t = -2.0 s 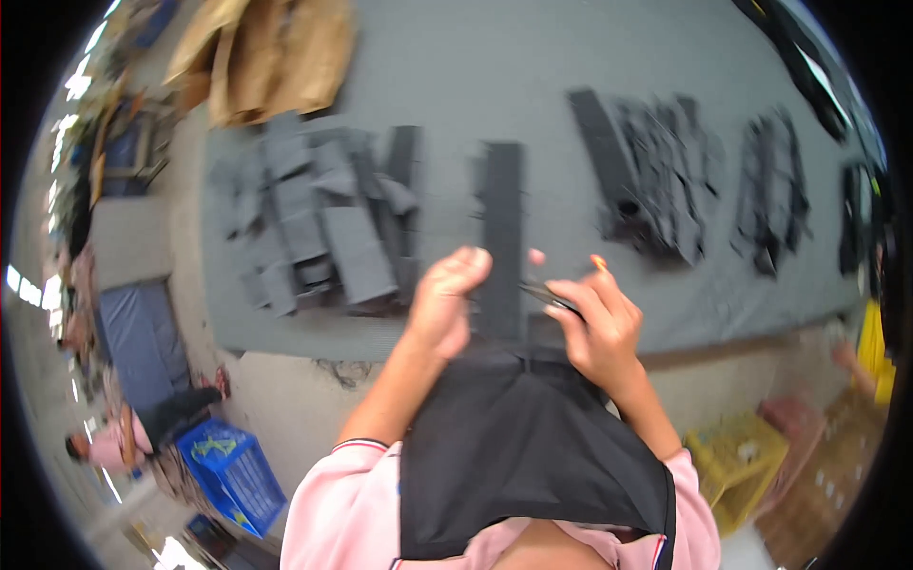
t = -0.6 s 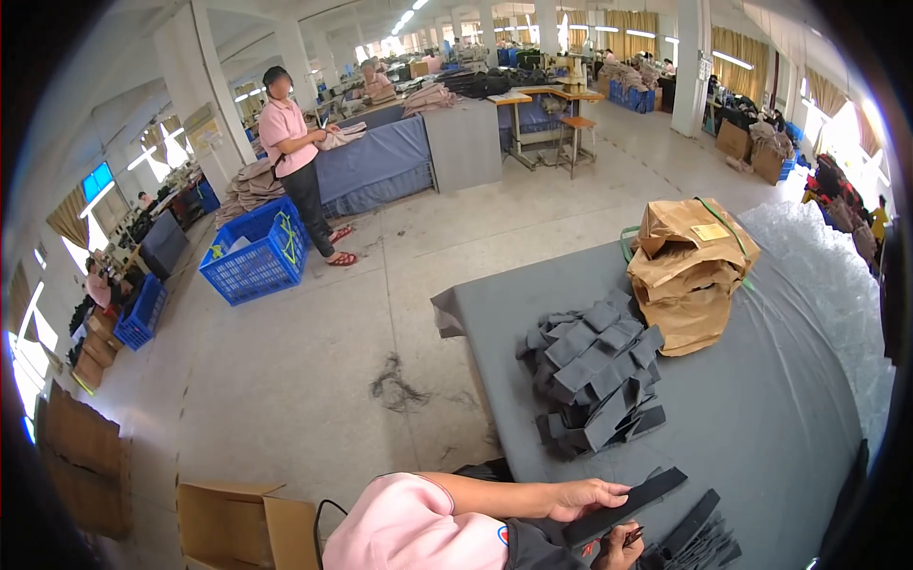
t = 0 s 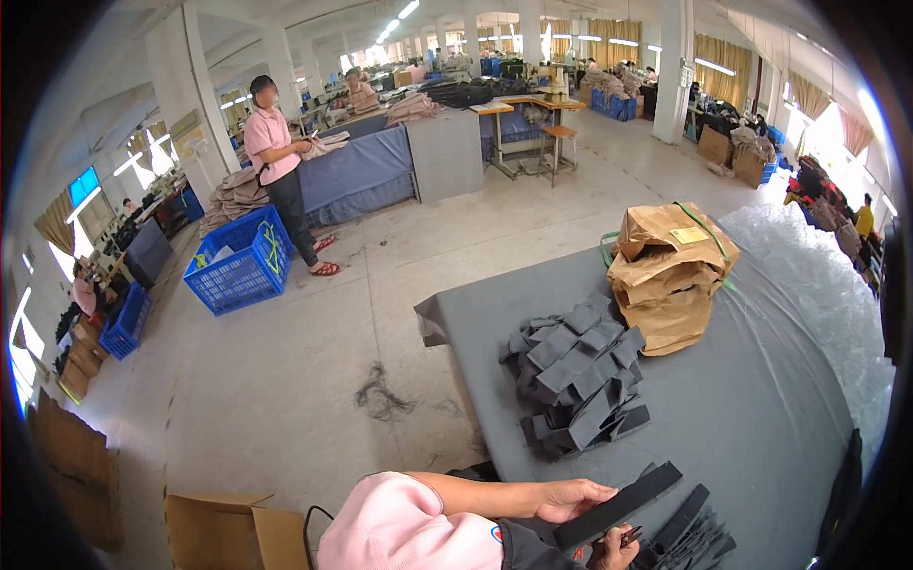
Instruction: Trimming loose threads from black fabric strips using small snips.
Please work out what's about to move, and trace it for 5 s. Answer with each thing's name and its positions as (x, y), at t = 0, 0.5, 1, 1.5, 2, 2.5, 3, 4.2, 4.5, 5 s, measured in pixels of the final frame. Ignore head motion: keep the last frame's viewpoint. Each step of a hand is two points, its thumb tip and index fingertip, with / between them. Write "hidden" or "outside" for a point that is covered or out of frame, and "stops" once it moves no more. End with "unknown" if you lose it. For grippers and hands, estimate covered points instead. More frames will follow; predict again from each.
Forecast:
black fabric strip: (619, 506) (612, 511) (610, 500) (602, 500) (605, 460) (618, 467) (614, 468) (611, 479) (609, 486) (607, 492)
small thread snips: (629, 537) (625, 539) (610, 544) (581, 550) (614, 533) (595, 496) (592, 494) (620, 514) (633, 509) (639, 517)
left hand: (614, 491)/(628, 501) (604, 500)/(615, 512) (598, 489)/(609, 491) (596, 488)/(605, 494) (602, 463)/(619, 467) (613, 467)/(625, 478) (607, 465)/(615, 477) (610, 466)/(610, 475) (619, 460)/(635, 476) (609, 464)/(633, 475)
right hand: (608, 528)/(603, 533) (593, 537)/(597, 527) (591, 533)/(587, 545) (570, 538)/(568, 545) (599, 515)/(603, 521) (589, 505)/(610, 489) (587, 505)/(604, 489) (612, 499)/(615, 509) (612, 504)/(615, 505) (622, 508)/(621, 506)

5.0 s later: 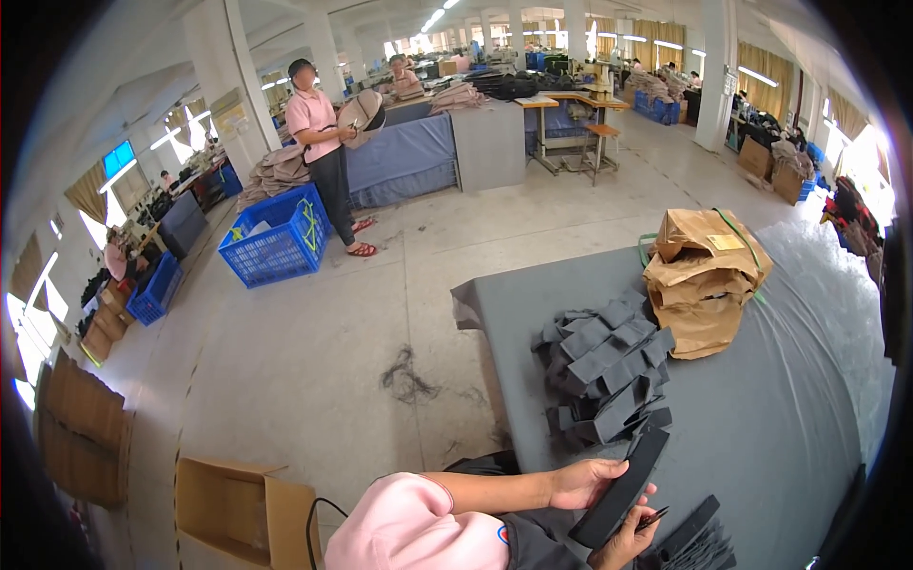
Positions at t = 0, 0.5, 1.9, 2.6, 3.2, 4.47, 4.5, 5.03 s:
black fabric strip: (623, 489) (617, 494) (559, 479) (570, 476) stops
small thread snips: (651, 519) (643, 520) (598, 487) (605, 489) stops
left hand: (629, 460)/(651, 474) (624, 471)/(643, 474) (412, 501)/(415, 500) (418, 482)/(426, 494) (421, 485)/(420, 494) (400, 509)/(409, 507) (399, 512)/(409, 507) (404, 495)/(405, 487)
right hand: (636, 507)/(635, 506) (628, 509)/(626, 511) (567, 489)/(578, 486) (577, 486)/(589, 483) (572, 491)/(586, 486) (571, 489)/(583, 483) (571, 490)/(583, 484) (574, 495)/(587, 495)

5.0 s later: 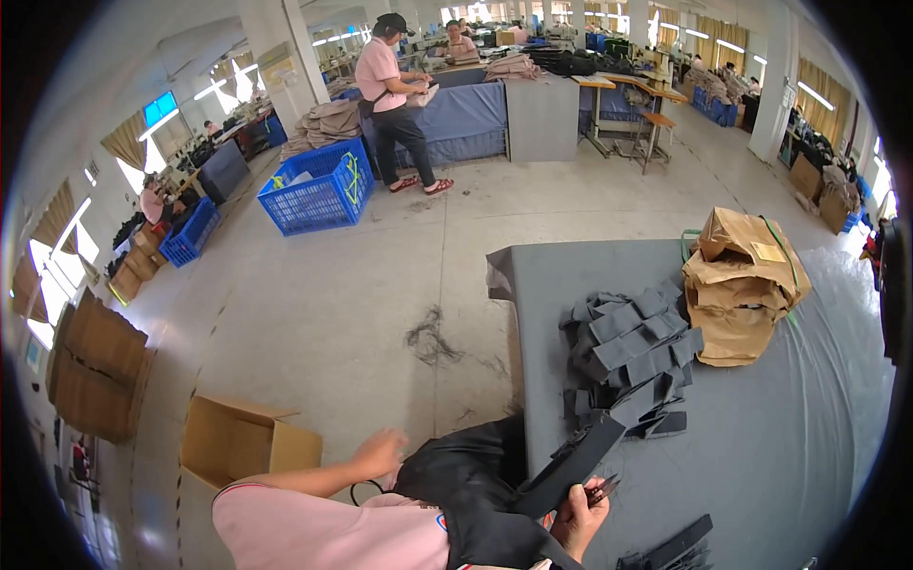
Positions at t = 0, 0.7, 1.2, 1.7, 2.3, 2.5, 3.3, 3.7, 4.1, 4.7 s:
black fabric strip: (572, 466) (575, 471) (575, 479) (629, 497) (650, 503) (651, 510) (642, 507) (626, 501) (617, 485) (603, 469)
small thread snips: (601, 490) (605, 497) (605, 504) (652, 529) (668, 538) (667, 546) (659, 544) (645, 538) (640, 518) (633, 497)
left hand: (405, 457)/(408, 449) (445, 479)/(458, 472) (412, 483)/(430, 475) (525, 535)/(531, 532) outside/(542, 565) outside/(531, 567) outside outside (515, 566)/(529, 569) (508, 486)/(512, 491)
right hand: (574, 486)/(587, 488) (580, 490)/(591, 492) (580, 496)/(590, 502) (634, 517)/(644, 516) (662, 526)/(666, 526) (660, 530)/(666, 529) (653, 527)/(655, 527) (635, 520)/(637, 527) (622, 504)/(629, 509) (612, 484)/(620, 490)

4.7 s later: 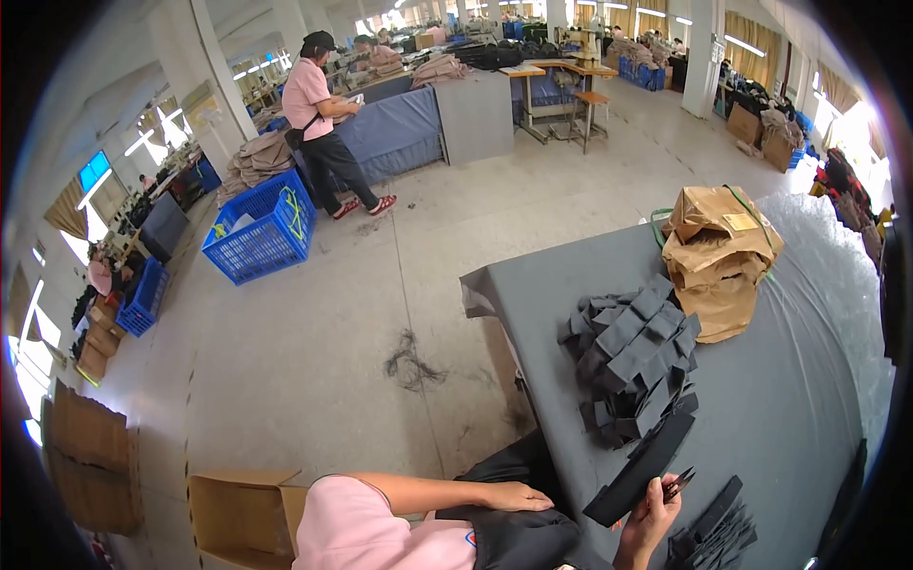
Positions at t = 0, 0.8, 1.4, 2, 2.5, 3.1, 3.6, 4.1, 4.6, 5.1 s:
black fabric strip: (642, 470) (642, 442) (602, 457) (579, 446) (576, 437) (580, 426) (578, 430) (605, 464) (627, 513) (637, 532)
small thread snips: (676, 486) (679, 454) (639, 466) (615, 462) (610, 452) (612, 442) (609, 452) (640, 485) (654, 535) (658, 556)
left hand: (549, 505)/(551, 506) (273, 138)/(242, 157) (481, 461)/(466, 426) (495, 476)/(501, 462) (491, 470)/(494, 460) (490, 464)/(488, 459) (465, 446)/(456, 459) (477, 450)/(472, 464) (552, 477)/(560, 472) (580, 493)/(588, 486)
right hand: (655, 481)/(662, 484) (658, 450)/(666, 452) (614, 465)/(622, 464) (588, 460)/(597, 459) (582, 451)/(591, 450) (583, 441)/(593, 439) (581, 447)/(588, 448) (612, 479)/(621, 479) (629, 532)/(637, 536) (637, 550)/(641, 555)

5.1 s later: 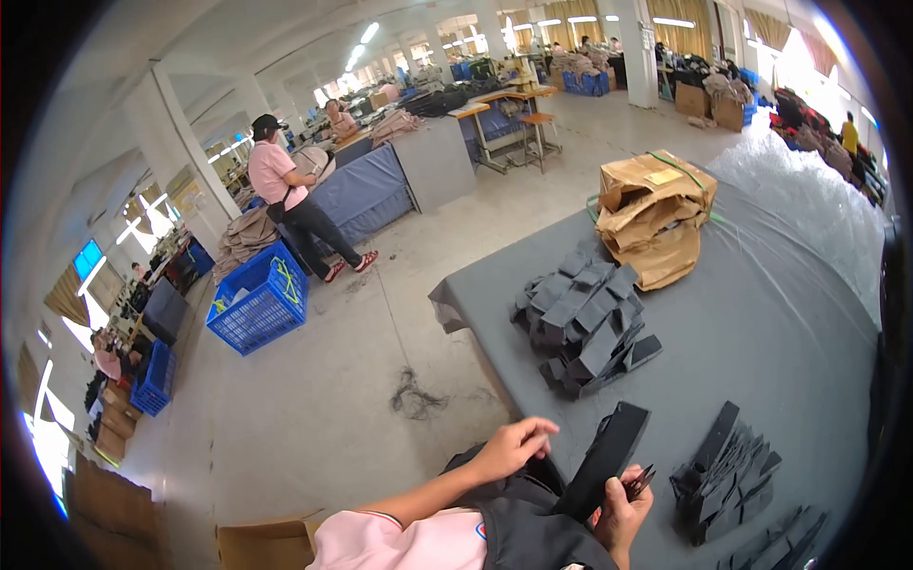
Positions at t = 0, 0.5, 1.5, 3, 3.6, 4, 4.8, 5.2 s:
black fabric strip: (605, 460) (612, 437) (597, 411) (587, 408) (581, 420) (578, 425) (571, 425) (569, 427)
small thread snips: (639, 483) (638, 460) (619, 441) (621, 416) (616, 429) (613, 434) (605, 435) (601, 439)
left hand: (545, 439)/(555, 433) (589, 437)/(591, 422) (579, 442)/(605, 395) (411, 429)/(395, 425) (453, 467)/(447, 469) (451, 468)/(449, 471) stops
right hand: (611, 478)/(620, 486) (616, 453)/(624, 461) (611, 433)/(598, 434) (595, 416)/(602, 420) (592, 426)/(598, 427) (588, 430)/(596, 432) (581, 432)/(588, 435) (577, 435)/(584, 439)

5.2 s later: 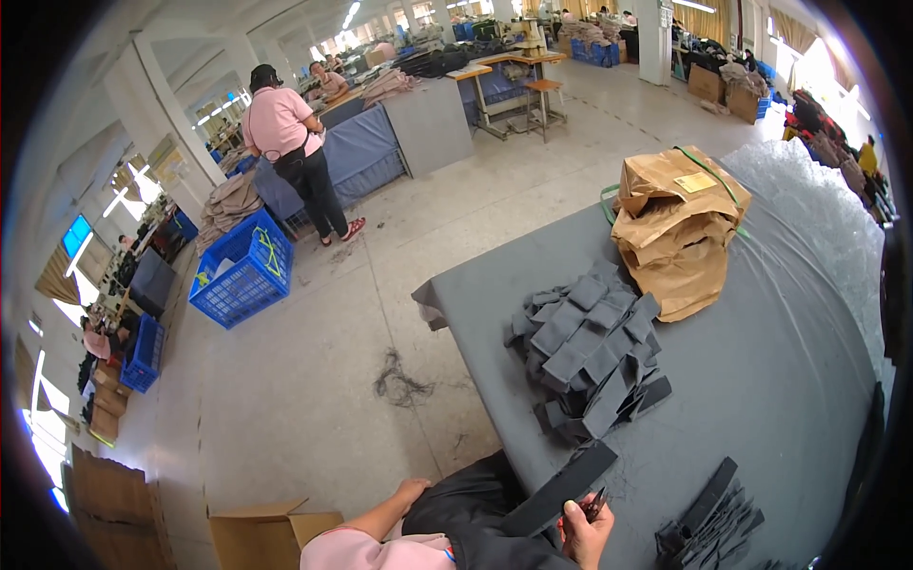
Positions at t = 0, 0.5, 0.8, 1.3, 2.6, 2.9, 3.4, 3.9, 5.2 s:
black fabric strip: (562, 489) (572, 488) (568, 490) (573, 506) (571, 504) (570, 504) (568, 504) (570, 512) (556, 510)
small thread snips: (595, 506) (606, 503) (602, 504) (606, 525) (603, 524) (602, 523) (599, 526) (597, 534) (600, 520)
left hand: (430, 482)/(431, 483) (288, 317)/(265, 312) (353, 358)/(328, 339) (416, 489)/(411, 479) (426, 498)/(430, 498) (424, 499)/(428, 498) (423, 501)/(426, 503) (428, 493)/(433, 498) (326, 393)/(330, 392)
right hand: (569, 500)/(577, 503) (575, 495)/(582, 498) (579, 499)/(586, 500) (580, 521)/(591, 524) (578, 518)/(588, 528) (577, 518)/(587, 528) (575, 521)/(584, 528) (572, 528)/(579, 535) (571, 521)/(580, 521)

